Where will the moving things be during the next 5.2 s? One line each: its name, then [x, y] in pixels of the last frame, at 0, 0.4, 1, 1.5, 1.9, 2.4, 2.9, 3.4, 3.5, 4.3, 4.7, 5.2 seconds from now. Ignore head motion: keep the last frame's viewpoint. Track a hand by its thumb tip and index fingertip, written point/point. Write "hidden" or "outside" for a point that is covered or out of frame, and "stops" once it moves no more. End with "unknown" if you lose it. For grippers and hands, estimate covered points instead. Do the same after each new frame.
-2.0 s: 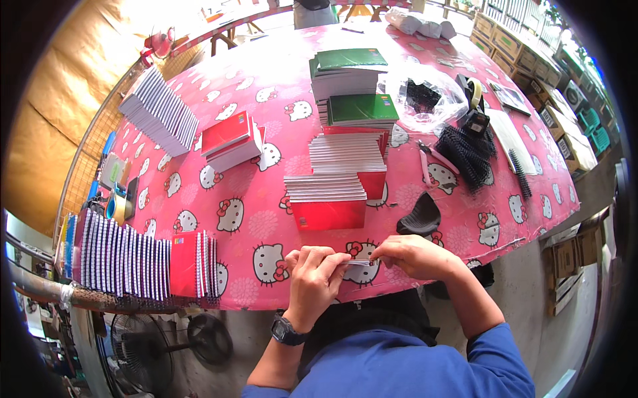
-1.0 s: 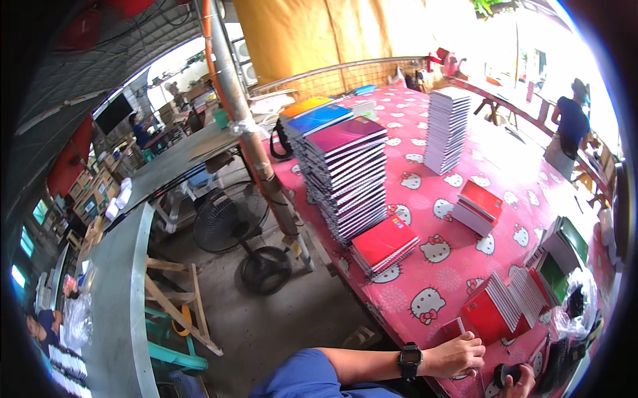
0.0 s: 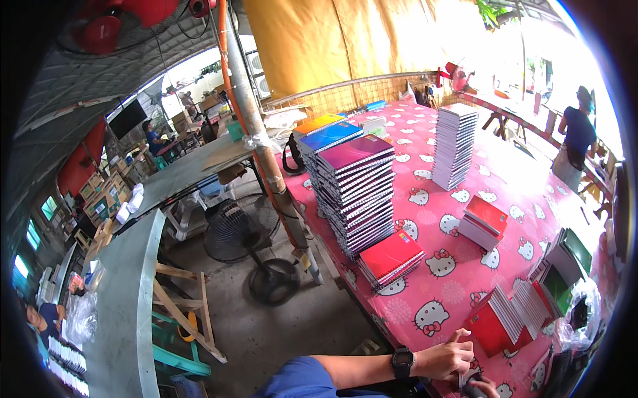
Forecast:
red notebook: [461, 376] [456, 379] [449, 375] [435, 369] [441, 370] [488, 370] [466, 377] [468, 369] [471, 371] [454, 367] [402, 252] [398, 247]
black rubber pad: [477, 386] [474, 392] [468, 380] [467, 371] [467, 370] [511, 388] stops
black spiral coil: hidden hidden [453, 380] [440, 370] [461, 369] [494, 365] [466, 377] [476, 359] [477, 367] [462, 353] [408, 272] [405, 259]
left hand: [458, 379]/[458, 375] [455, 379]/[466, 373] [452, 371]/[475, 340] [439, 359]/[449, 350] [440, 366]/[448, 353] [478, 350]/[487, 342] [464, 370]/[473, 364] [463, 359]/[471, 351] [463, 360]/[472, 352] [460, 354]/[465, 345] [385, 251]/[377, 237] [394, 272]/[394, 253]
right hand: outside/[468, 390] [477, 394]/[475, 383] [466, 390]/[471, 372] [466, 379]/[466, 363] [462, 383]/[469, 363] [499, 388]/[518, 374] [448, 378]/[482, 346] [470, 363]/[483, 355] [472, 363]/[485, 356] [465, 358]/[470, 352] [475, 359]/[504, 335] [497, 343]/[507, 332]

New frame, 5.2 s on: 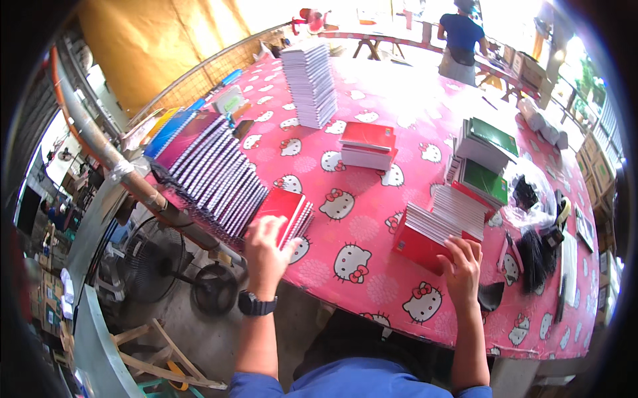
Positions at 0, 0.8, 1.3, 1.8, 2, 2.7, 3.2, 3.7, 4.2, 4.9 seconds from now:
red notebook: [421, 249] [416, 270] [419, 281] [409, 279] [410, 279] [411, 287] [412, 296] [412, 298] [397, 291] [410, 298]
black rubber pad: [491, 296] [491, 296] [491, 296] [491, 296] [491, 296] [491, 296] [491, 296] [491, 296] [491, 296] [473, 304]
black spiral coil: hidden hidden hidden hidden hidden [515, 263] [458, 314] [458, 314] [453, 311] [443, 333]
left hand: [289, 238]/[278, 221] [403, 277]/[405, 261] [407, 271]/[403, 259] [431, 288]/[438, 282] [432, 287]/[438, 282] [424, 296]/[429, 286] [420, 306]/[425, 298] [422, 306]/[425, 300] [432, 317]/[439, 304] [424, 312]/[424, 301]
right hand: [442, 261]/[447, 246] [436, 276]/[434, 273] [438, 273]/[442, 260] [503, 263]/[505, 251] [515, 265]/[519, 254] [509, 305]/[521, 281] [447, 318]/[449, 302] [447, 318]/[447, 309] [445, 315]/[448, 298] [467, 316]/[469, 299]

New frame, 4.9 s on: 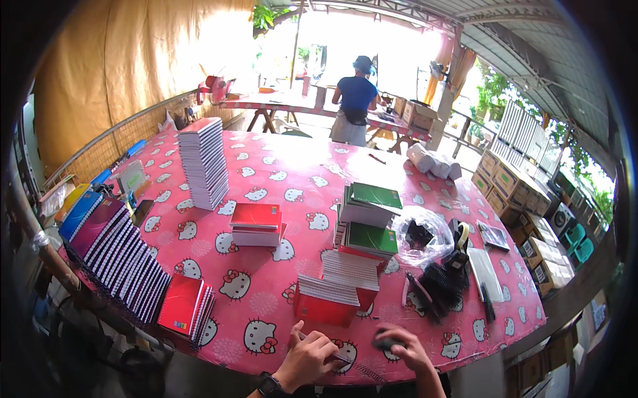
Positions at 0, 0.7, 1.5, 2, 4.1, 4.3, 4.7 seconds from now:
red notebook: [324, 353] [328, 361] [314, 357] [313, 358] [333, 364] stops
black rubber pad: [387, 340] [360, 358] [331, 346] [330, 343] [396, 331] stops
black spiral coil: [367, 372] [359, 370] [350, 369] [329, 361] [331, 350] [333, 351] [330, 341]
left hand: [342, 361]/[337, 352] [339, 365]/[336, 332] [319, 362]/[303, 349] [318, 362]/[302, 349] [330, 355]/[327, 350] [330, 355]/[326, 350] [323, 347]/[320, 341]
right hand: [385, 352]/[381, 338] [364, 363]/[348, 353] [346, 362]/[331, 348] [331, 356]/[331, 337] [331, 353]/[334, 344] [336, 352]/[334, 342] [335, 347]/[330, 333]

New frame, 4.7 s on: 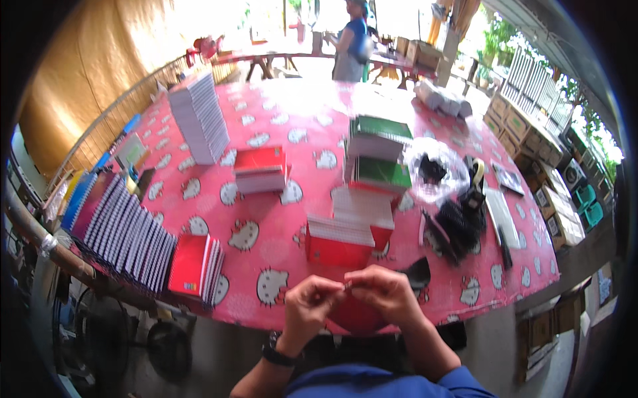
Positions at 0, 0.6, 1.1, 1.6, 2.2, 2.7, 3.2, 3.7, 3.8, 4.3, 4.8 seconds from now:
red notebook: [355, 311] [348, 309] [349, 309] [355, 317] [242, 290] [212, 259] [189, 260] stops
red notebook: [339, 253] [339, 253] [339, 253] [339, 253] [339, 253] [339, 253] [339, 253] [336, 248] [344, 248] [353, 275] [346, 282]
black spiral coil: [349, 287] [345, 286] [351, 290] [351, 290] [264, 270] [231, 268] [205, 266] stops
left hand: [341, 293]/[339, 287] [338, 291]/[335, 285] [340, 296]/[336, 290] [342, 296]/[340, 291] [223, 260]/[229, 257] [231, 252]/[221, 230] [332, 243]/[338, 222] [344, 239]/[349, 233] [338, 237]/[343, 232] [354, 268]/[359, 262] [352, 282]/[361, 276]
right hand: [355, 293]/[348, 277] [350, 291]/[345, 280] [348, 297]/[348, 283] [343, 298]/[354, 291] [377, 286]/[383, 259] [401, 286]/[407, 271] [399, 268]/[404, 263] [406, 264]/[409, 260] [417, 259]/[420, 255] [428, 247]/[433, 241] [438, 247]/[441, 241]

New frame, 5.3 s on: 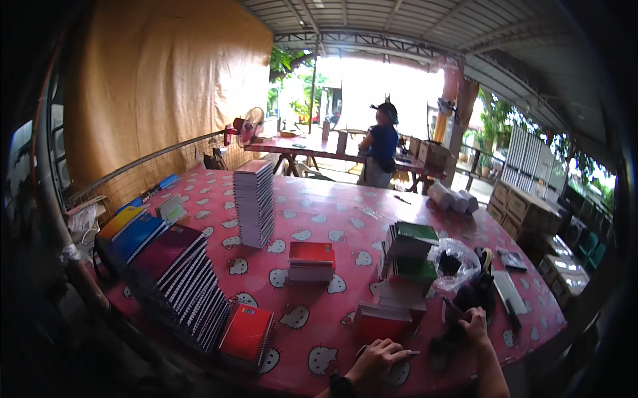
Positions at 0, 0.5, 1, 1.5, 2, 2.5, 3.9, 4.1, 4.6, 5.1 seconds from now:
red notebook: [394, 357] [400, 367] [393, 374] [390, 374] [392, 373] [383, 374] [383, 381] [382, 381] [385, 377] [379, 385]
black rubber pad: [447, 344] [447, 344] [447, 344] [447, 344] [447, 344] [447, 344] [427, 367] [426, 370] [426, 358] [436, 375]
black spiral coil: hidden [459, 318] [454, 354] [433, 368] [431, 370] [428, 381] [424, 382] [424, 382] [426, 381] [414, 385]
left hand: [399, 358]/[412, 351] [400, 367]/[413, 360] [397, 377]/[407, 371] [399, 374]/[404, 368] [399, 374]/[404, 367] [417, 382]/[418, 373] [395, 384]/[397, 378] [397, 384]/[395, 377] [406, 384]/[411, 374] [387, 389]/[392, 379]
right hand: [465, 322]/[469, 314] [460, 328]/[461, 323] [454, 354]/[450, 339] [429, 373]/[428, 366] [428, 372]/[427, 370] [426, 378]/[427, 371] [434, 383]/[417, 368] [437, 384]/[416, 371] [422, 377]/[424, 351] [452, 381]/[420, 378]

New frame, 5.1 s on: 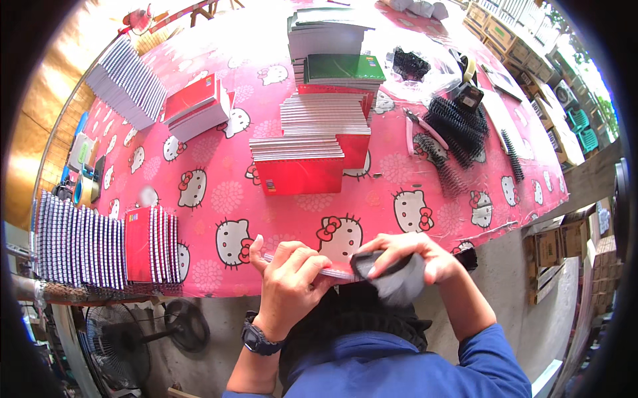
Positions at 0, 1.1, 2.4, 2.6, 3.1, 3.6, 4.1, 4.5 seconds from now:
red notebook: [319, 269] [311, 267] [334, 256] [328, 266] [350, 297] [223, 239] [137, 245] [125, 247]
black rubber pad: [391, 275] [333, 244] [400, 191] stops
black spiral coil: [364, 279] [348, 272] [355, 246] [342, 253] [335, 253] [222, 216] [154, 243] [140, 241]
left hand: [331, 276]/[329, 264] [317, 268]/[292, 256] [325, 258]/[309, 246] [328, 264]/[316, 254] [330, 267]/[317, 252] [194, 242]/[185, 224] [131, 264]/[117, 262] [170, 251]/[151, 238]
right hand: [421, 289]/[372, 267] [358, 265]/[331, 239] [358, 248]/[361, 217] [331, 268]/[333, 247] [327, 262]/[333, 245] [332, 232]/[335, 185] [371, 218]/[367, 209] [312, 158]/[312, 146]

